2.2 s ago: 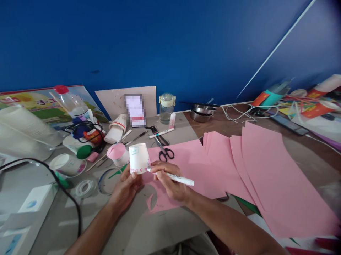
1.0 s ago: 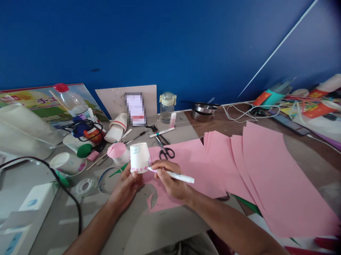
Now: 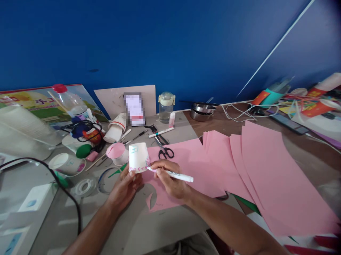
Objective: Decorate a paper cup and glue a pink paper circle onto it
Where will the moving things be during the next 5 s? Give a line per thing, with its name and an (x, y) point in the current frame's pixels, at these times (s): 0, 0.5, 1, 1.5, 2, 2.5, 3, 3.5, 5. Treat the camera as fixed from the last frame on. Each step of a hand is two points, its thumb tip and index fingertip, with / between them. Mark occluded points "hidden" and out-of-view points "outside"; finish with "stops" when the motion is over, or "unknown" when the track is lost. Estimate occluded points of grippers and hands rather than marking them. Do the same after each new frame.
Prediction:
white decorated paper cup: (139, 157) (139, 157) (139, 157) (140, 158) (138, 156) (138, 157) (139, 157) (139, 157) (153, 163)
white marker with pink tip: (173, 174) (172, 174) (176, 171) (174, 166) (171, 180) (169, 183) (167, 183) (167, 182) (173, 156)
left hand: (135, 170)/(138, 172) (137, 171)/(138, 172) (136, 170)/(138, 172) (136, 171)/(140, 172) (138, 170)/(139, 166) (139, 171)/(139, 156) (140, 171)/(139, 157) (140, 170)/(139, 157) (140, 176)/(146, 162)
right hand: (157, 169)/(151, 172) (158, 169)/(151, 172) (163, 164)/(156, 163) (163, 159)/(159, 150) (160, 178)/(146, 173) (154, 177)/(145, 179) (153, 178)/(144, 179) (153, 177)/(143, 179) (163, 156)/(163, 146)

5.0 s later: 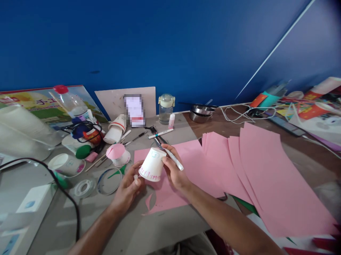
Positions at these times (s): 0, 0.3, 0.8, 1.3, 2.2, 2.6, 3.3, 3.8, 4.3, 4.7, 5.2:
white decorated paper cup: (153, 164) (151, 168) (150, 167) (146, 163) (154, 160) (153, 160) (147, 164) stops
white marker with pink tip: (173, 157) (172, 159) (172, 157) (168, 161) (173, 155) (165, 161) (159, 165) (170, 171) (169, 176) (166, 179) (169, 184)
small white marker cap: hidden hidden hidden hidden hidden (127, 173) (126, 173) (125, 170) (137, 178) (144, 181) (146, 194)
left hand: (140, 177)/(145, 163) (139, 176)/(151, 171) (138, 176)/(147, 178) (144, 176)/(145, 161) (135, 168)/(137, 167) (135, 169)/(136, 165) (134, 169)/(135, 164) (131, 168)/(128, 158) (144, 179)/(144, 174) (144, 182)/(149, 179) (145, 197)/(150, 192)
right hand: (163, 157)/(163, 147) (161, 161)/(159, 149) (163, 157)/(163, 146) (155, 165)/(159, 147) (163, 160)/(166, 143) (155, 167)/(158, 145) (147, 172)/(149, 151) (161, 174)/(162, 151) (160, 172)/(154, 177) (154, 176)/(154, 185) (153, 184)/(153, 194)

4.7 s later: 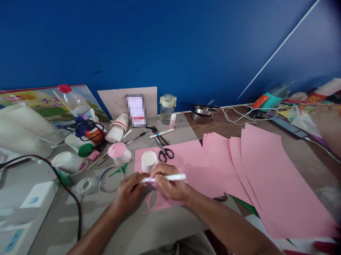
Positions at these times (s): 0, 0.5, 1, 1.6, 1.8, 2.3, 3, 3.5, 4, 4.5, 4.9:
white decorated paper cup: (149, 161) (149, 161) (149, 161) (149, 161) (149, 161) (145, 167) (141, 168) stops
white marker with pink tip: (166, 178) (169, 183) (170, 167) (172, 138) stops
small white marker cap: (144, 180) (146, 192) (145, 179) (167, 145) stops
black-handled scissors: (163, 150) (163, 150) (163, 150) (163, 150) (162, 150) (155, 155) (157, 154) (159, 151) (159, 150) (158, 153) (156, 156)
left hand: (145, 181)/(150, 178) (146, 195)/(151, 191) (146, 189)/(150, 174) (142, 171)/(139, 163) (145, 172)/(141, 159) (148, 174)/(140, 158) (143, 172)/(139, 159) (146, 174)/(138, 159) (137, 170)/(137, 157) (147, 178)/(140, 161) (144, 177)/(140, 160)
right hand: (155, 174)/(154, 183) (154, 182)/(154, 192) (161, 161)/(158, 170) (179, 145)/(173, 133) (162, 153)/(161, 150) (159, 156)/(154, 153) (161, 158)/(159, 153) (161, 155)/(161, 152) (162, 152)/(162, 151) (161, 155)/(161, 156) (159, 158)/(156, 156)

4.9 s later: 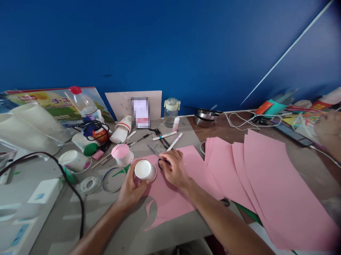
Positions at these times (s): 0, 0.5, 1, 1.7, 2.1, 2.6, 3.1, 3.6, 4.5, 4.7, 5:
white decorated paper cup: (144, 171) (146, 168) (143, 167) (143, 166) (142, 166) (145, 152) (153, 132) stops
black-handled scissors: (160, 158) (159, 158) (159, 158) (159, 152) (153, 142) (161, 143) stops
pink paper sheet with circular cutout: (178, 183) (178, 183) (178, 183) (178, 183) (178, 183) (178, 183) (178, 183) (177, 181) (184, 203) (184, 206) (183, 204)
left hand: (147, 179)/(143, 161) (145, 176)/(140, 159) (144, 173)/(139, 158) (142, 173)/(139, 158) (142, 172)/(138, 158) (138, 170)/(137, 159) (134, 170)/(140, 166) (138, 172)/(144, 164) (154, 188)/(153, 190) (154, 188)/(153, 189) (154, 186)/(153, 187)
right hand: (162, 161)/(159, 158) (163, 159)/(160, 156) (160, 163)/(157, 156) (159, 160)/(157, 154) (160, 146)/(156, 140) (145, 151)/(145, 138) (154, 134)/(156, 121) (157, 159)/(151, 155) (179, 142)/(177, 146) (174, 143)/(172, 147) (166, 143)/(163, 141)

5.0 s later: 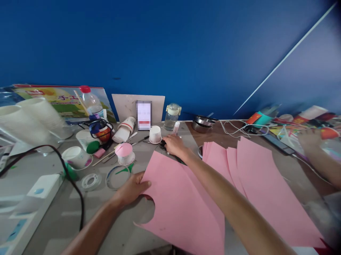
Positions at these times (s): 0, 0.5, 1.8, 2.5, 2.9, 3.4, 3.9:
white decorated paper cup: (155, 135) (155, 135) (156, 136) (162, 163) (162, 146) (171, 154) (166, 155)
black-handled scissors: (162, 143) (170, 145) (153, 152) stops
pink paper sheet with circular cutout: (182, 201) (179, 194) (180, 195) (184, 220) (180, 194) (178, 192) (181, 222)
left hand: (156, 183)/(155, 185) (154, 179)/(155, 181) (151, 177)/(150, 165) (153, 196)/(161, 193) (153, 182)/(155, 176) (149, 179)/(152, 168) (152, 196)/(156, 198)
right hand: (167, 144)/(163, 143) (178, 145)/(172, 143) (153, 135)/(159, 120) (160, 150)/(162, 155) (164, 137)/(162, 140) (175, 147)/(171, 143) (164, 146)/(164, 149)

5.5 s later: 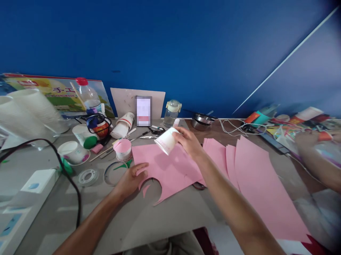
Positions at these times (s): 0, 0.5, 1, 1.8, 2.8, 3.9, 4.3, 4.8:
white decorated paper cup: (167, 140) (180, 176) (190, 155) (169, 128) (158, 166) (156, 172) (150, 172) (150, 173)
pink paper sheet with circular cutout: (170, 166) (179, 183) (181, 199) (176, 184) (180, 170) stops
left hand: (150, 171)/(150, 165) (147, 168)/(150, 170) (149, 173)/(150, 177) (149, 170)/(151, 172) (138, 167)/(142, 158) (153, 182)/(152, 160) (149, 179)/(148, 161) (147, 180)/(149, 161)
right hand: (172, 132)/(170, 130) (185, 164)/(179, 162) (194, 144)/(193, 145) (176, 123)/(174, 124) (158, 169)/(159, 153) (151, 185)/(155, 154) (163, 167)/(161, 155) (162, 173)/(156, 163)

